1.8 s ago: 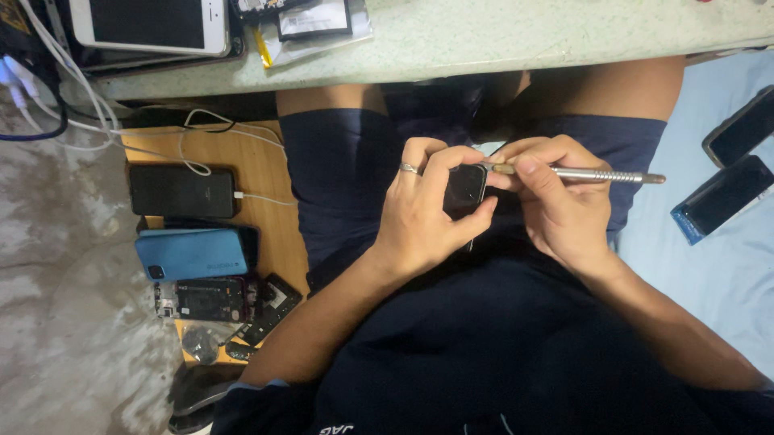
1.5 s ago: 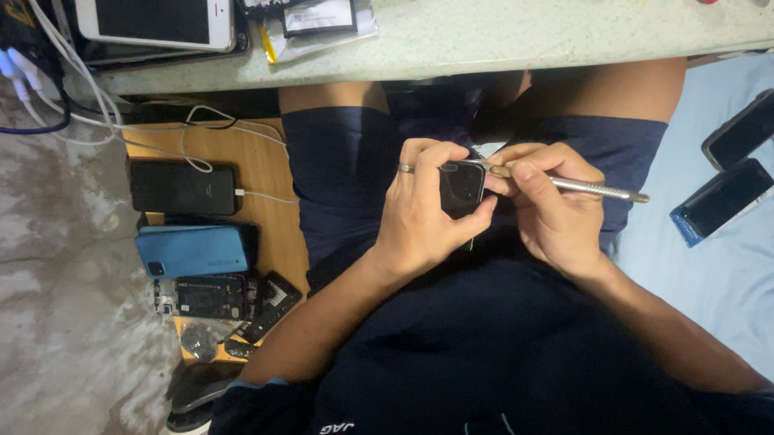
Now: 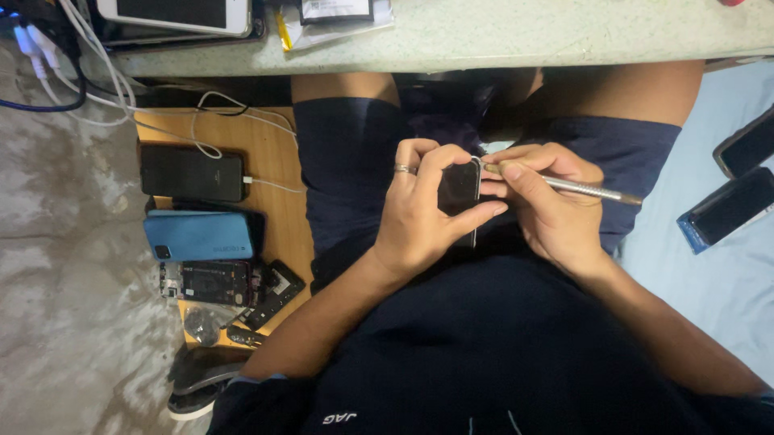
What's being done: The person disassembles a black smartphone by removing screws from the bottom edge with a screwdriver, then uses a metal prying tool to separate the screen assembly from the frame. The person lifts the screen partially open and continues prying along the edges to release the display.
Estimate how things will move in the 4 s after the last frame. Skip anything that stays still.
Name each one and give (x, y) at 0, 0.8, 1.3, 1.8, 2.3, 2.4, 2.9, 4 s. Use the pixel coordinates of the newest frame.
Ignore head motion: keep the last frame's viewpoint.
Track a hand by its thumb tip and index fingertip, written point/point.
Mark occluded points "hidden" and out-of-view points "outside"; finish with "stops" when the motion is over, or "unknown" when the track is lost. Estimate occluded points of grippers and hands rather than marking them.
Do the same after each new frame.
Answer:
metal prying tool with ribbed handle: (562, 184) (573, 184) (572, 180) (583, 195) (570, 208) (566, 212) (556, 212) (548, 194)
left hand: (500, 208)/(465, 155) (482, 186)/(462, 153) (481, 189)/(459, 152) (481, 192)/(459, 157) (478, 193)/(458, 156) (478, 193)/(458, 156) (465, 174)/(457, 156) (462, 144)/(440, 146)
right hand: (512, 166)/(508, 168) (502, 164)/(502, 158) (497, 173)/(497, 159) (506, 176)/(511, 163) (493, 185)/(500, 171) (491, 186)/(499, 173) (490, 186)/(496, 176) (486, 198)/(487, 188)

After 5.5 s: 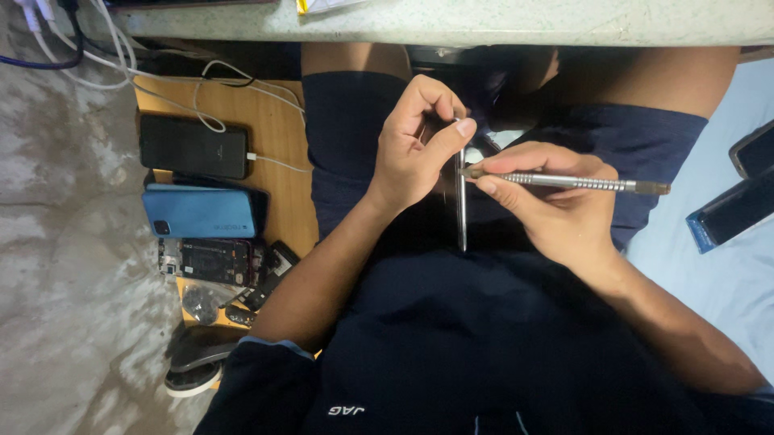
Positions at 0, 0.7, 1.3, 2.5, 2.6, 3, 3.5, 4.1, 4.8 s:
black smartphone with silver rim: (452, 182) (451, 188) (454, 188) (445, 182) (445, 182) (447, 183) (453, 172) (575, 41) outside
metal prying tool with ribbed handle: (565, 181) (556, 211) (574, 176) (552, 217) (543, 230) (530, 248) (499, 253) (711, 155) outside
left hand: (469, 125)/(449, 120) (463, 136)/(445, 131) (464, 147)/(452, 121) (451, 154)/(445, 121) (451, 155)/(445, 120) (453, 156)/(450, 118) (465, 158)/(456, 112) (601, 31)/outside outside
right hand: (487, 183)/(487, 164) (478, 200)/(484, 183) (496, 181)/(496, 165) (475, 198)/(481, 181) (470, 202)/(479, 184) (463, 203)/(477, 188) (465, 195)/(473, 185) (594, 92)/(626, 72) outside

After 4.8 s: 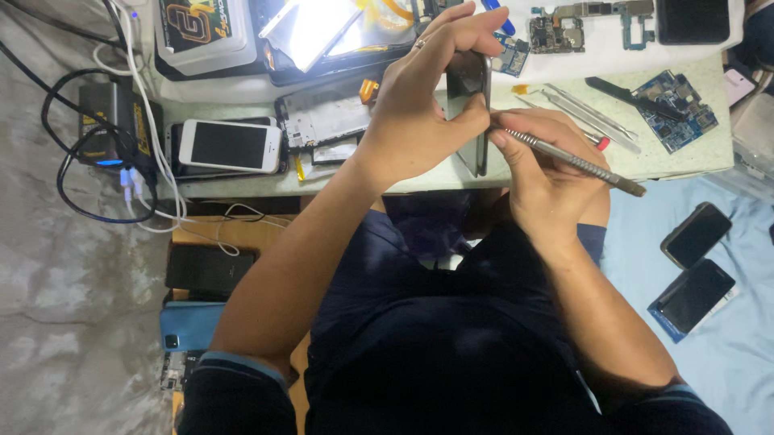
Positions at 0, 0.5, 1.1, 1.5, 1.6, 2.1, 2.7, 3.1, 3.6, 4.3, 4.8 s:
black smartphone with silver rim: (470, 106) (477, 97) (466, 90) (461, 88) (462, 86) (461, 84) (467, 84) (482, 88) (479, 99) (480, 99) (487, 104)
metal prying tool with ribbed handle: (566, 156) (584, 135) (574, 121) (575, 204) (563, 213) (534, 212) (546, 200) (556, 206) (569, 208) (587, 187) (596, 171)
left hand: (481, 99)/(491, 43) (491, 97)/(482, 35) (477, 79)/(463, 30) (466, 66)/(449, 28) (466, 63)/(449, 30) (465, 61)/(447, 31) (479, 67)/(460, 20) (491, 82)/(451, 8) (480, 90)/(455, 45) (486, 93)/(456, 42) (489, 97)/(457, 49)
right hand: (497, 134)/(508, 120) (504, 116)/(514, 105) (496, 107)/(508, 90) (521, 164)/(537, 164) (515, 170)/(532, 169) (497, 164)/(513, 164) (501, 154)/(515, 155) (505, 161)/(519, 162) (504, 168)/(522, 164) (523, 161)/(539, 156) (528, 150)/(548, 143)

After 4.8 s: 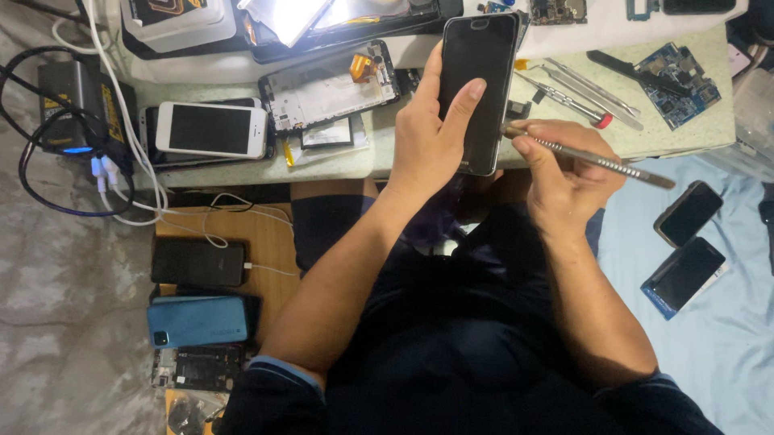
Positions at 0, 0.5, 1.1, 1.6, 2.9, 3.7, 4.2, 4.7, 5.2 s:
black smartphone with silver rim: (475, 94) (472, 97) (481, 102) (485, 104) (498, 112) (496, 114) stops
metal prying tool with ribbed handle: (588, 157) (586, 149) (590, 143) (610, 109) (634, 71) (641, 97) (616, 117) (626, 103) (630, 106)
left hand: (478, 86)/(442, 40) (475, 82)/(443, 40) (488, 92)/(456, 43) (496, 95)/(462, 41) (514, 110)/(476, 46) (529, 136)/(478, 51) (533, 132)/(470, 56) (532, 127)/(476, 56) (529, 123)/(479, 63)
right hand: (519, 139)/(539, 131) (520, 136)/(534, 131) (527, 119)/(546, 109) (539, 93)/(557, 84) (574, 60)/(581, 57) (572, 81)/(582, 77) (558, 90)/(575, 83) (577, 89)/(580, 82) (576, 91)/(583, 85)

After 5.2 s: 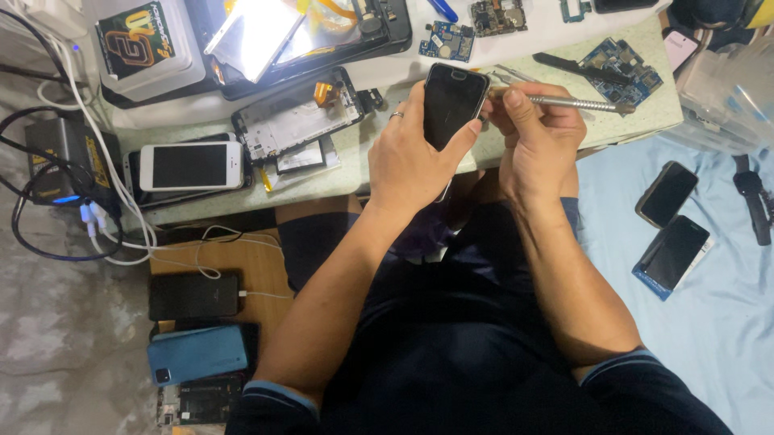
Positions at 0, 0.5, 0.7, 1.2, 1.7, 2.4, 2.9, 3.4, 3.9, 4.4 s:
black smartphone with silver rim: (450, 127) (450, 126) (451, 128) (451, 131) (453, 135) (454, 139) (453, 143) (451, 142) (452, 144) (449, 136)
metal prying tool with ribbed handle: (562, 101) (557, 120) (567, 107) (574, 61) (550, 43) (538, 39) (533, 41) (532, 41) (527, 39) (550, 51)
left hand: (477, 127)/(426, 80) (478, 126)/(426, 81) (478, 132)/(424, 83) (478, 135)/(428, 85) (480, 145)/(430, 88) (480, 153)/(439, 93) (482, 156)/(438, 93) (479, 158)/(436, 94) (479, 160)/(438, 96) (471, 155)/(433, 93)
right hand: (513, 94)/(520, 87) (505, 99)/(519, 94) (512, 95)/(523, 91) (516, 77)/(523, 71) (513, 77)/(518, 74) (507, 75)/(511, 75) (507, 77)/(510, 76) (505, 74)/(508, 73) (504, 74)/(505, 75) (506, 80)/(509, 79)

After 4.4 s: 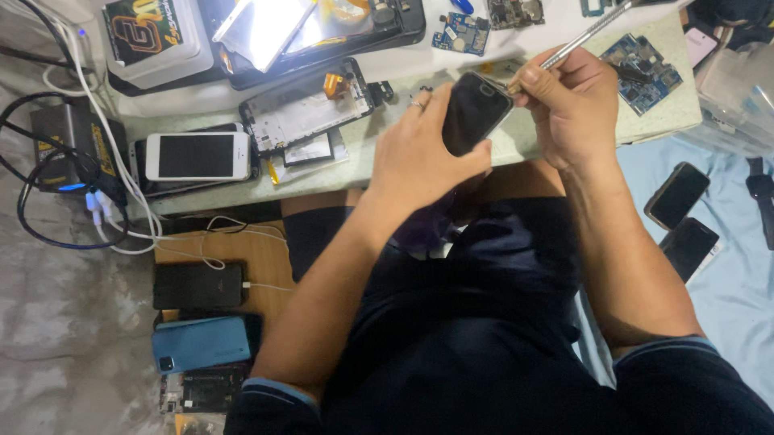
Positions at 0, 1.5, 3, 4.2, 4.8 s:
black smartphone with silver rim: (466, 128) (454, 151) (457, 254) (449, 259) (446, 263)
metal prying tool with ribbed handle: (576, 41) (595, 130) (514, 170) (511, 177) (505, 188)
left hand: (488, 149)/(451, 84) (496, 177)/(469, 94) (484, 260)/(463, 219) (470, 254)/(456, 227) (466, 261)/(453, 232)
right hand: (528, 71)/(531, 71) (526, 143)/(532, 135) (483, 209)/(483, 203) (471, 209)/(472, 210) (471, 216)/(473, 217)

